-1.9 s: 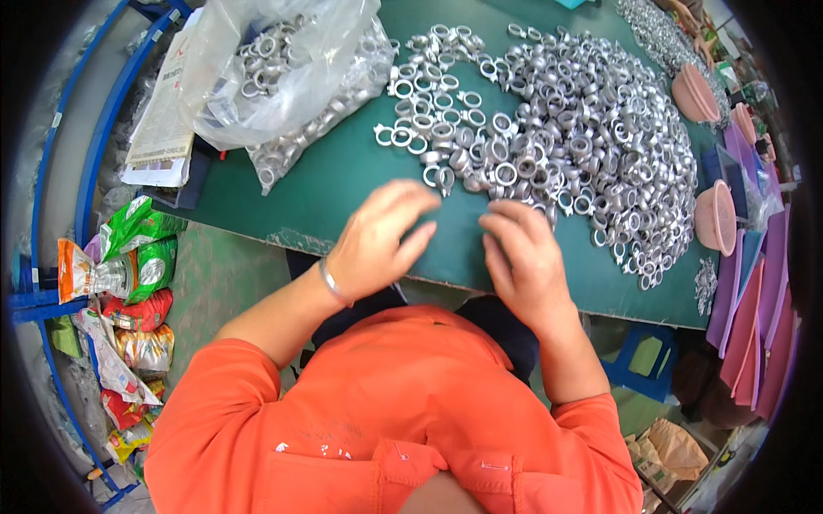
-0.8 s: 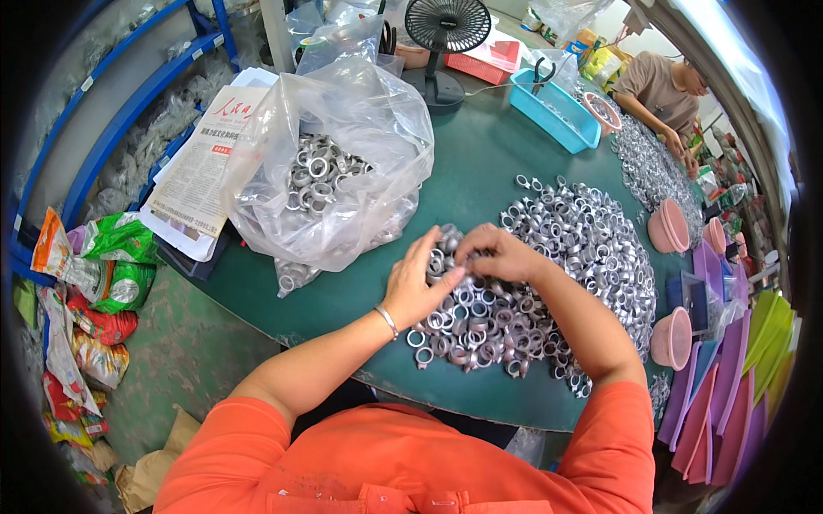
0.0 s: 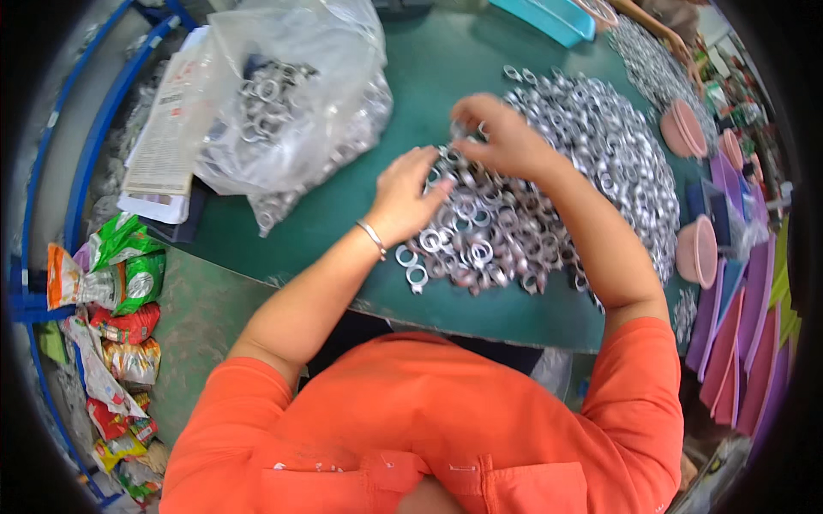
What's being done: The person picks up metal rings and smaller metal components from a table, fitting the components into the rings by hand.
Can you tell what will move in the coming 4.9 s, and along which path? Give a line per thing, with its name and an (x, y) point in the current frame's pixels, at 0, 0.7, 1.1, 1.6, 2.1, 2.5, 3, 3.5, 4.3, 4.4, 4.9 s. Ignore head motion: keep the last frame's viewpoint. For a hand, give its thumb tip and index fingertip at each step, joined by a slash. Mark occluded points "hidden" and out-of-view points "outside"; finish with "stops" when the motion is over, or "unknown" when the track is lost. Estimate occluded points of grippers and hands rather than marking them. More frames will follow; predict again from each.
silver metal ring: hidden (487, 322) (487, 319) (488, 319) (481, 324) (479, 319) (469, 267) (326, 103) hidden hidden hidden
silver metal ring: hidden hidden hidden (450, 306) (455, 322) (455, 320) (451, 311) (411, 291) (429, 283) (434, 286) (434, 278)
left hand: (444, 186)/(433, 152) (463, 267)/(471, 264) (461, 290)/(463, 279) (444, 319)/(448, 298) (448, 334)/(460, 307) (446, 332)/(460, 306) (439, 318)/(452, 293) (399, 301)/(410, 271) (412, 285)/(433, 264) stops
right hand: (461, 147)/(455, 121) (479, 328)/(499, 315) (485, 332)/(501, 305) (480, 329)/(507, 298) (465, 333)/(511, 291) (473, 324)/(500, 296) (481, 248)/(468, 248) (361, 90)/(354, 84) (497, 293)/(497, 285) (498, 292)/(497, 286) (510, 289)/(515, 281)

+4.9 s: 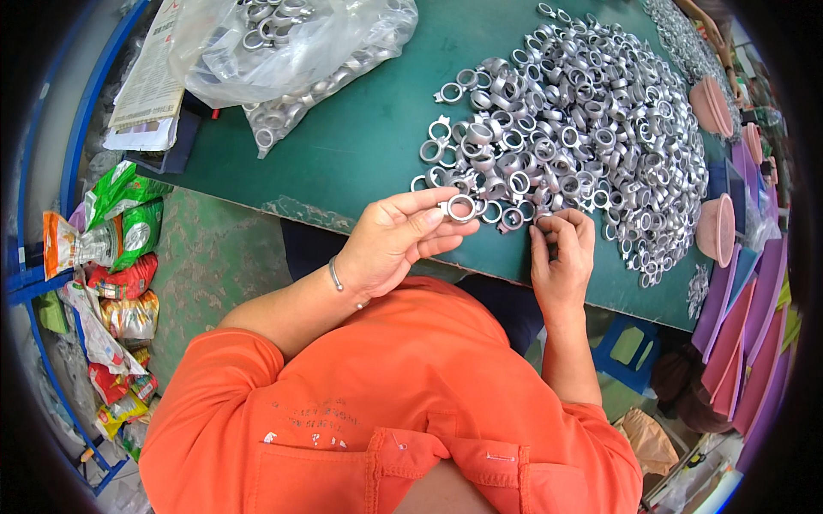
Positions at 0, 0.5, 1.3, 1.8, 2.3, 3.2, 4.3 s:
silver metal ring: (459, 207) outside hidden hidden hidden hidden hidden
silver metal ring: (543, 220) (526, 237) (519, 236) (515, 239) (479, 248) (485, 241) (477, 247)
silver metal ring: hidden hidden (451, 190) (458, 231) (455, 242) (386, 114) hidden
left hand: (437, 211)/(457, 190) (271, 18)/outside (449, 194)/(451, 178) (449, 243)/(447, 221) (437, 236)/(456, 227) (400, 136)/(376, 89) (429, 217)/(425, 195)
right hand: (537, 230)/(545, 222) (522, 248)/(534, 237) (512, 248)/(529, 231) (505, 255)/(529, 235) (499, 248)/(485, 218) (497, 248)/(487, 220) (477, 265)/(483, 230)

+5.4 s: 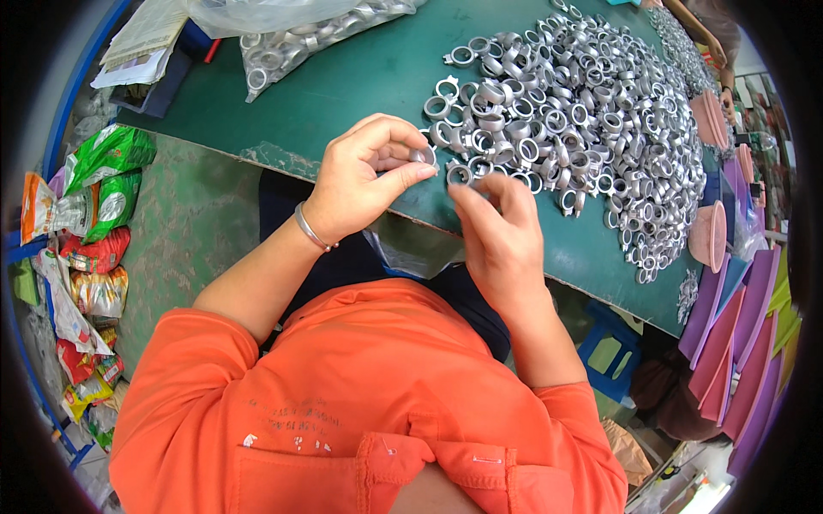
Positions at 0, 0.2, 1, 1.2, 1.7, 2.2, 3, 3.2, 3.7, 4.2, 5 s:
silver metal ring: (422, 157) (433, 170) (449, 216) (447, 209) hidden hidden hidden hidden hidden hidden hidden
silver metal ring: (459, 176) (465, 186) (475, 227) (472, 222) (483, 222) (494, 235) hidden hidden hidden hidden hidden
silver metal ring: hidden hidden (481, 171) (481, 171) (481, 171) (481, 171) (475, 184) (451, 203) (445, 211) (469, 235) (473, 228)
silver metal ring: hidden hidden (521, 186) (521, 186) (521, 186) (521, 186) (525, 190) (522, 203) (517, 220) (495, 256) (492, 249)
left hand: (427, 169)/(428, 151) (424, 188)/(427, 174) (444, 243)/(441, 175) (437, 230)/(435, 168) outside (426, 170)/(443, 137) (461, 198)/(463, 185) (456, 222)/(449, 200) (438, 232)/(451, 199) (450, 249)/(464, 210) (443, 230)/(454, 211)
right hand: (463, 213)/(465, 197) (459, 202)/(470, 194) (469, 248)/(501, 220) (470, 245)/(499, 216) (476, 236)/(491, 212) (516, 227)/(498, 215) (523, 207)/(526, 194) (515, 214)/(523, 204) (516, 235)/(521, 205) (486, 279)/(498, 236) (493, 268)/(499, 232)

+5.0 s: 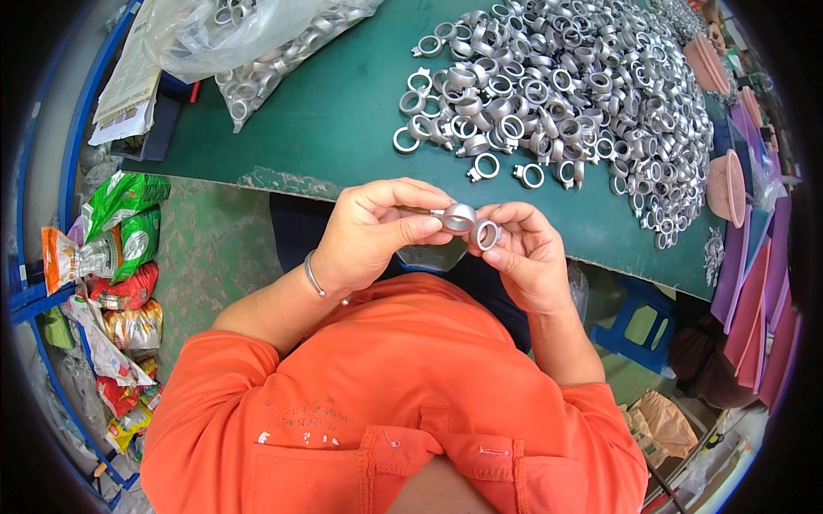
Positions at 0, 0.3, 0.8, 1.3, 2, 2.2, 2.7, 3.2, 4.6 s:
silver metal ring: (458, 217) (311, 24) hidden hidden hidden hidden hidden hidden hidden
silver metal ring: (486, 234) (484, 244) (471, 255) (465, 258) (445, 222) (450, 245) hidden hidden hidden
silver metal ring: (485, 166) (485, 166) (485, 166) (485, 166) (492, 196) (497, 215) (499, 237) (464, 257) hidden
silver metal ring: (531, 176) (531, 176) (531, 176) (531, 176) (531, 176) (531, 176) (531, 176) (531, 176) (486, 234)
left hand: (432, 223)/(441, 202) (289, 55)/(280, 33) (411, 137)/(404, 114) (453, 274)/(457, 242) (421, 214)/(436, 211) (432, 251)/(430, 242) (449, 250)/(454, 231) (460, 270)/(473, 237) (424, 204)/(421, 184)
right hand: (493, 253)/(493, 216) (486, 266)/(483, 226) (478, 274)/(472, 239) (470, 261)/(473, 243) (487, 213)/(504, 208) (491, 236)/(515, 219) (514, 244)/(517, 209) (485, 240)/(482, 238) (500, 242)/(510, 214)

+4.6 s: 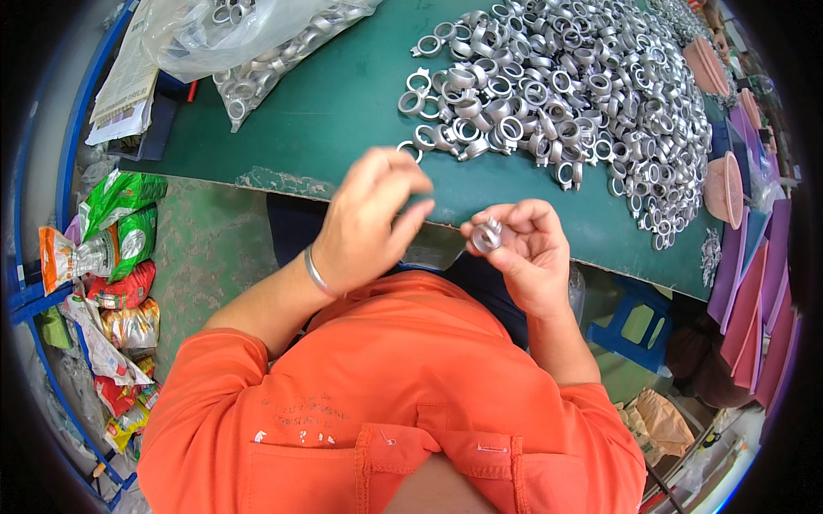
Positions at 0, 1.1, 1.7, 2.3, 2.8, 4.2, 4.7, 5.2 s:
silver metal ring: (486, 236) (425, 187) (440, 211) hidden hidden hidden hidden hidden
silver metal ring: hidden (484, 175) (479, 220) hidden hidden hidden hidden hidden
silver metal ring: (409, 153) (409, 153) (409, 153) (409, 153) (428, 184) hidden hidden hidden
silver metal ring: hidden hidden hidden hidden (450, 172) (437, 183) (449, 208) (455, 215)
silver metal ring: hidden hidden hidden hidden (496, 139) (496, 139) (487, 206) (499, 214)
left hand: (424, 205)/(421, 186) (397, 177)/(410, 179) (420, 213)/(420, 190) (426, 219)/(423, 197) (447, 189)/(437, 178) (441, 226)/(442, 196) (440, 229)/(446, 184) (437, 220)/(448, 189)
right hand: (499, 244)/(509, 216) (477, 190)/(490, 182) (483, 241)/(505, 201) (482, 219)/(485, 203) (491, 190)/(505, 179) (485, 213)/(491, 201) (485, 226)/(508, 201) (506, 233)/(508, 196)

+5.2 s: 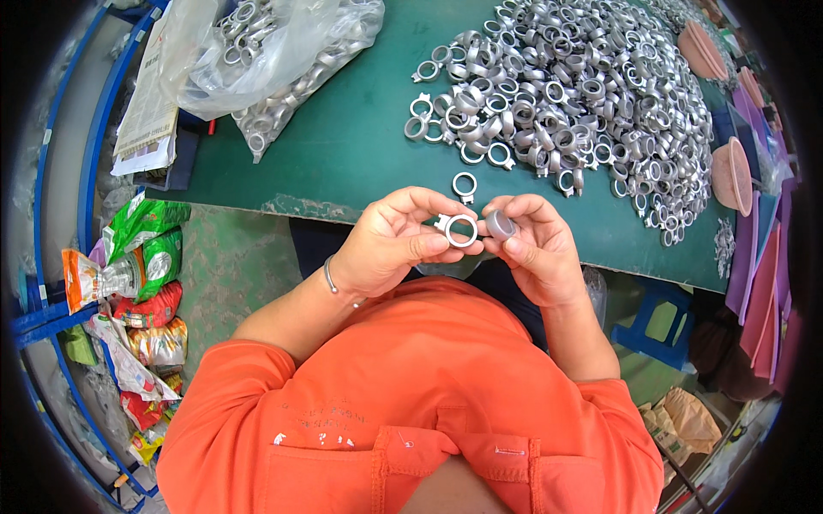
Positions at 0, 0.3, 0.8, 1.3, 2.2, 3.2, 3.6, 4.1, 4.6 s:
silver metal ring: (460, 230) (439, 273) hidden hidden hidden hidden hidden hidden hidden
silver metal ring: (500, 226) (465, 267) hidden hidden hidden hidden hidden hidden hidden
silver metal ring: (464, 184) (464, 184) (454, 200) (459, 219) hidden hidden hidden hidden hidden
silver metal ring: (499, 154) (499, 154) (498, 196) (507, 223) hidden hidden hidden hidden hidden
silver metal ring: hidden hidden hidden hidden (462, 130) (457, 205) (474, 213) (469, 251) hidden
silver metal ring: hidden hidden hidden hidden hidden (508, 202) (495, 213) (486, 245) hidden
left hand: (444, 235)/(453, 206) (439, 282)/(443, 269) (445, 215)/(449, 199) (439, 211)/(465, 197) (453, 153)/(463, 115) (462, 217)/(462, 195) (453, 199)/(466, 197) (452, 261)/(457, 255) (465, 190)/(471, 167)
right hand: (509, 243)/(509, 209) (475, 282)/(478, 268) (485, 212)/(503, 202) (523, 209)/(505, 212) (471, 158)/(478, 147) (505, 225)/(526, 199) (498, 233)/(507, 192) (487, 265)/(490, 240) (497, 188)/(506, 179)

